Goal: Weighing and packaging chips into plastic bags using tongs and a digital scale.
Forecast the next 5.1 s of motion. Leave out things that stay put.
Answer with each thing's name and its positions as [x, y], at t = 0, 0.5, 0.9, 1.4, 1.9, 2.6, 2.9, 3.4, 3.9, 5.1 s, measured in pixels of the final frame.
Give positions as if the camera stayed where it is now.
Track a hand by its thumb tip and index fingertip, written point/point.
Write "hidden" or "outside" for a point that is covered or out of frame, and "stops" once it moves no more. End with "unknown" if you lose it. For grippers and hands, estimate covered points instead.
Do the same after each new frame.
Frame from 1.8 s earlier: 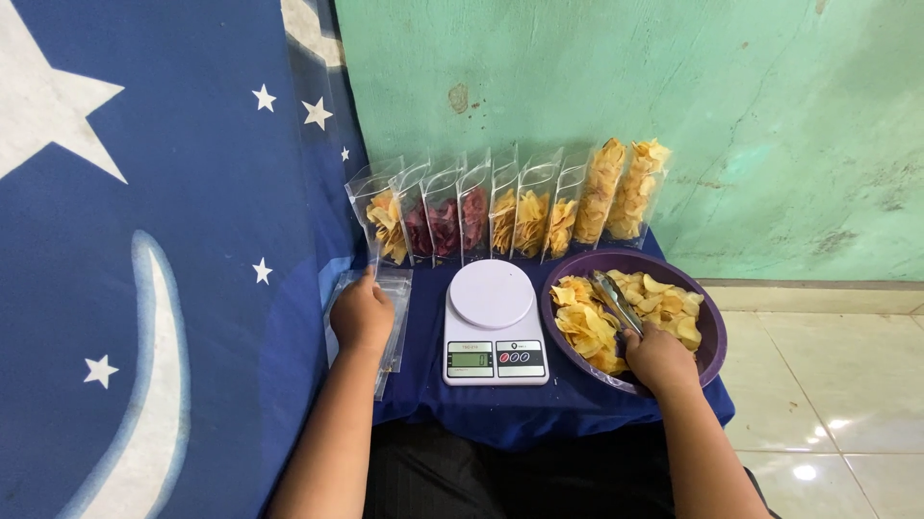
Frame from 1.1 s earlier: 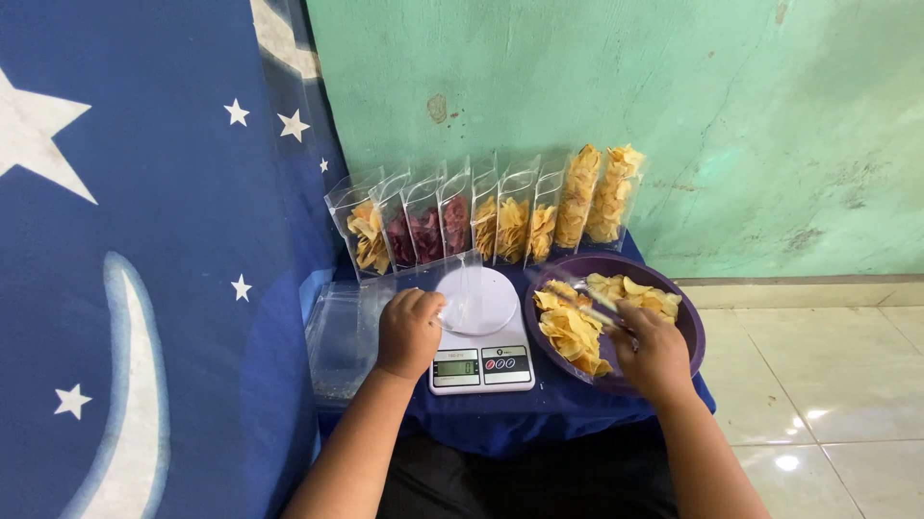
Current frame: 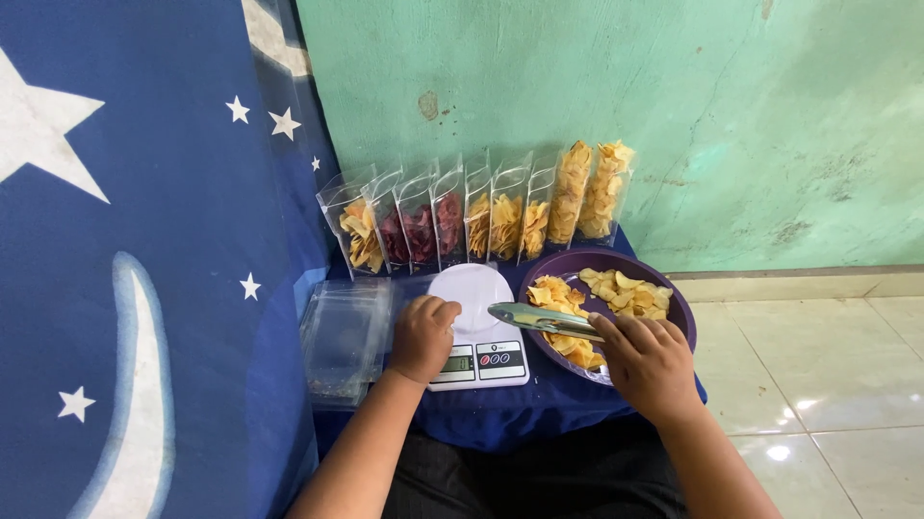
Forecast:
metal tongs: [549, 321] [551, 319] [534, 321] [506, 307] [512, 323] [520, 301] [512, 309] [509, 312] [505, 323] [503, 334]
clear plastic bag: [445, 300] [441, 314] [447, 315] [463, 299] [457, 313] [510, 292] [499, 296] [497, 302] [489, 312] [489, 321]
left hand: [446, 312]/[457, 315] [449, 311]/[453, 316] [448, 313]/[450, 316] [512, 339]/[515, 337] [493, 357]/[518, 295] [455, 294]/[408, 253] [429, 284]/[412, 261] [421, 284]/[423, 283] [414, 293]/[420, 278] [429, 289]/[424, 287]
right hand: [600, 340]/[594, 322] [603, 331]/[589, 317] [599, 333]/[579, 321] [536, 340]/[546, 328] [533, 349]/[541, 327] [553, 330]/[572, 332] [541, 332]/[550, 321] [547, 335]/[555, 323] [543, 343]/[552, 329] [542, 350]/[551, 340]

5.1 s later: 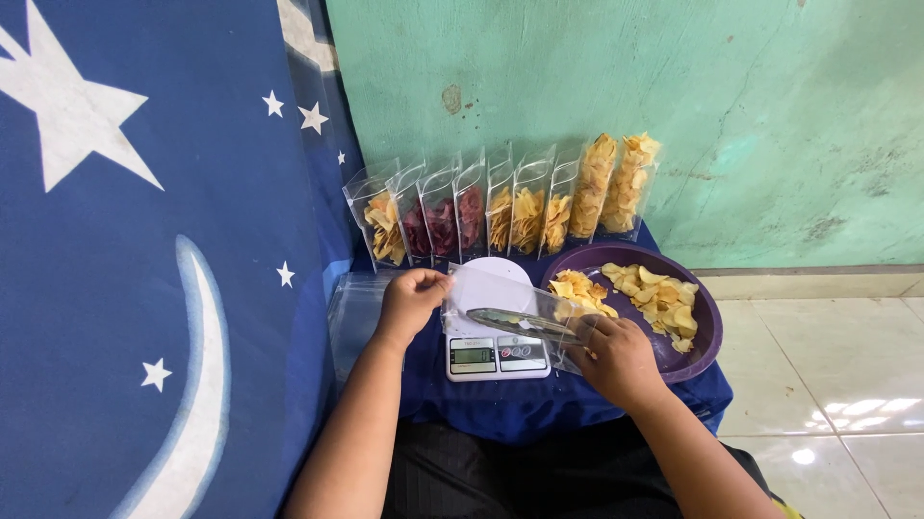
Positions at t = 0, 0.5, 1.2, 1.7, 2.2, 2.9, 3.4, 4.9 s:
metal tongs: [525, 326] [527, 327] [536, 323] [587, 282] [654, 298] [616, 306] [617, 304] [589, 333]
clear plastic bag: [511, 313] [511, 311] [487, 301] [429, 275] [436, 288] stops
left hand: [451, 280]/[447, 279] [453, 279]/[451, 285] [517, 355]/[543, 288] [464, 299]/[438, 252] [475, 315]/[449, 277] [477, 313]/[459, 280] [471, 309]/[457, 279] [481, 322]/[455, 283]
right hand: [564, 342]/[574, 333] [564, 342]/[569, 331] [550, 339]/[556, 320] [612, 314]/[624, 300] [673, 322]/[683, 295] [640, 327]/[648, 310] [640, 330]/[654, 310] [611, 357]/[597, 354]

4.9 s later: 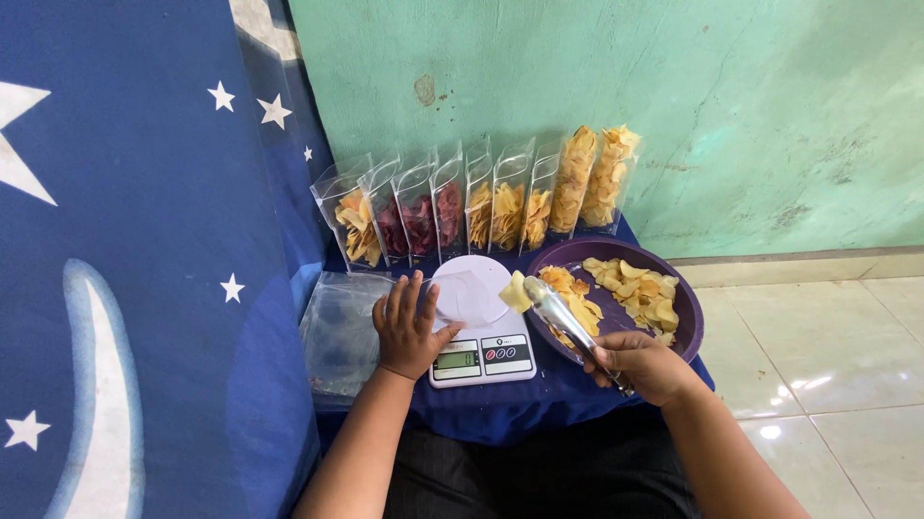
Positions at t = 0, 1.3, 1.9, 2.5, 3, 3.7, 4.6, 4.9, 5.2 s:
metal tongs: [573, 332] [536, 327] [638, 304] [656, 315] [647, 305] [604, 311] [596, 311] [605, 311] [619, 323]
yellow chip: [514, 293] [480, 309] [455, 304] hidden hidden hidden hidden hidden hidden
left hand: [464, 325]/[436, 286] [464, 325]/[436, 287] [458, 312]/[416, 275] [466, 306]/[431, 267] [469, 313]/[438, 276] stops
right hand: [596, 355]/[582, 352] [560, 355]/[566, 334] [673, 325]/[668, 295] [703, 318]/[691, 311] [684, 320]/[687, 303] [638, 331]/[641, 303] [624, 334]/[631, 315] [640, 328]/[640, 306] [658, 334]/[652, 322]

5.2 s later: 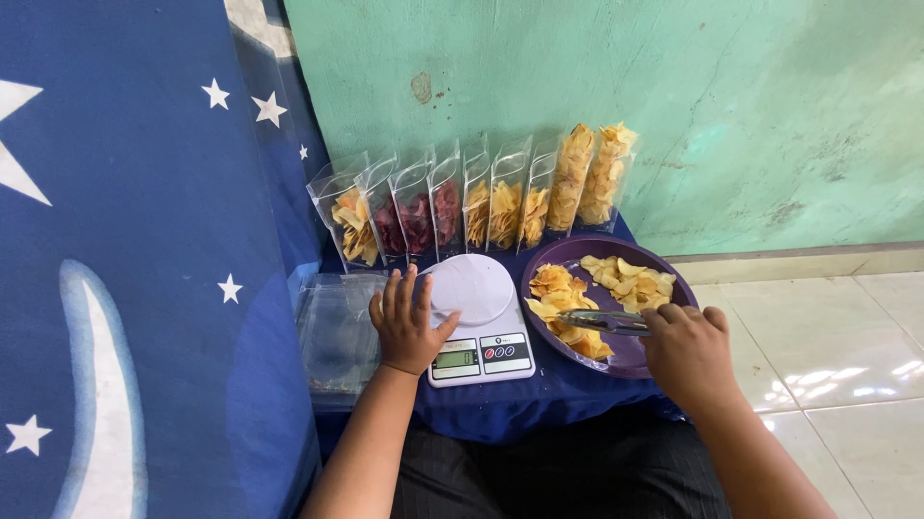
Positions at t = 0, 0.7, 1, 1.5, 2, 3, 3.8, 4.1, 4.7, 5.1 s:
metal tongs: [612, 321] [592, 319] [587, 314] [523, 308] [620, 284] [646, 279] [623, 298] [619, 298] [639, 264] [610, 274]
yellow chip: hidden [529, 297] [515, 281] [455, 303] hidden hidden hidden hidden hidden hidden
right hand: [650, 332]/[644, 320] [624, 337]/[625, 319] [620, 339]/[624, 317] [555, 333]/[558, 306] [644, 311]/[657, 287] [661, 287]/[638, 297] [627, 318]/[641, 297] [624, 318]/[632, 288] [643, 283]/[633, 264] [615, 325]/[599, 293]

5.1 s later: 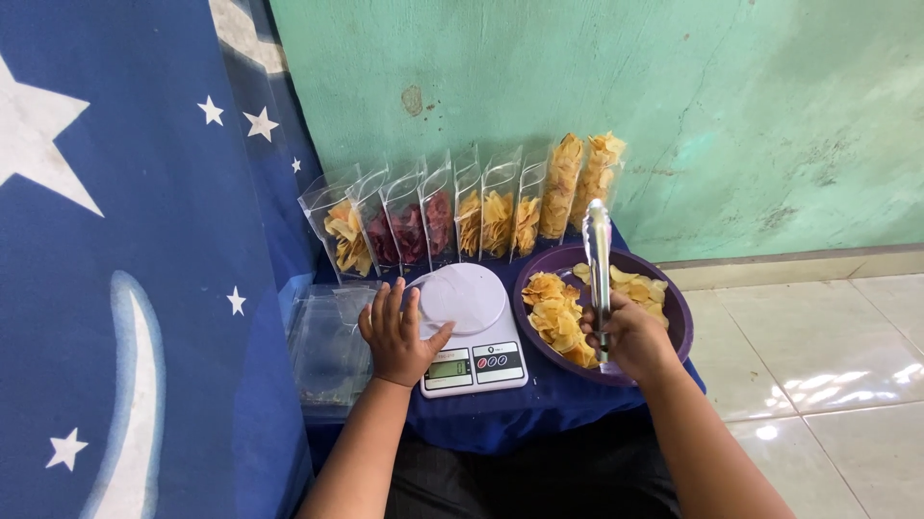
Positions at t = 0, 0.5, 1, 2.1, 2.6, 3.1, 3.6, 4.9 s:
metal tongs: [599, 281] [593, 281] [589, 277] [626, 301] [633, 272] [609, 266] [606, 275] [591, 289]
right hand: [605, 332]/[589, 300] [611, 279]/[573, 294] [605, 278]/[581, 296] [631, 316]/[635, 292] [633, 303]/[654, 284] [618, 283]/[601, 288] [612, 287]/[588, 303] [590, 305]/[585, 299]

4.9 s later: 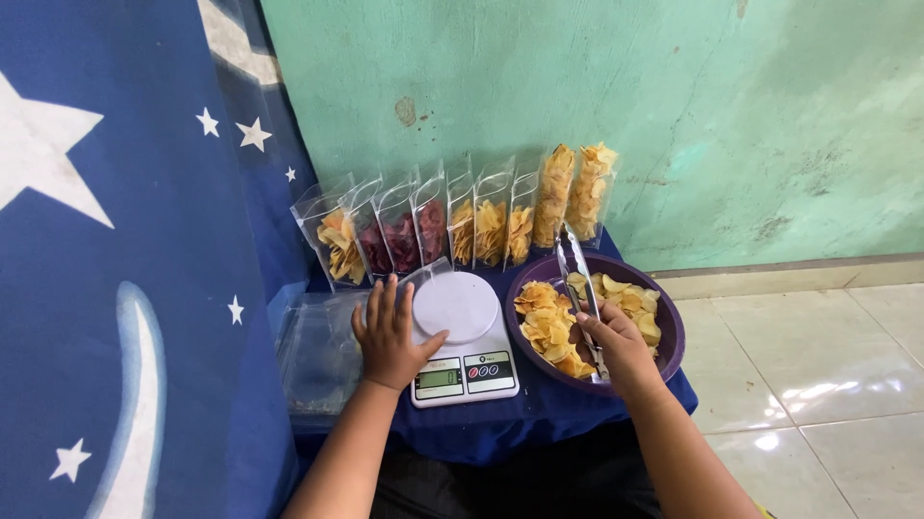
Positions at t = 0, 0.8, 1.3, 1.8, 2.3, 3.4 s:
metal tongs: [580, 298] [525, 297] [525, 304] [516, 304] [503, 306] [479, 311]
clear plastic bag: [400, 296] [404, 315] stops
left hand: [450, 331]/[409, 285] [520, 299]/[522, 300] [514, 305]/[517, 305] [505, 310]/[507, 308] [499, 311]/[499, 309] [463, 275]/[492, 308]
right hand: [580, 315]/[575, 308] [527, 306]/[523, 304] [535, 320]/[523, 319] [539, 323]/[532, 316] [532, 346]/[525, 322] [496, 375]/[511, 342]

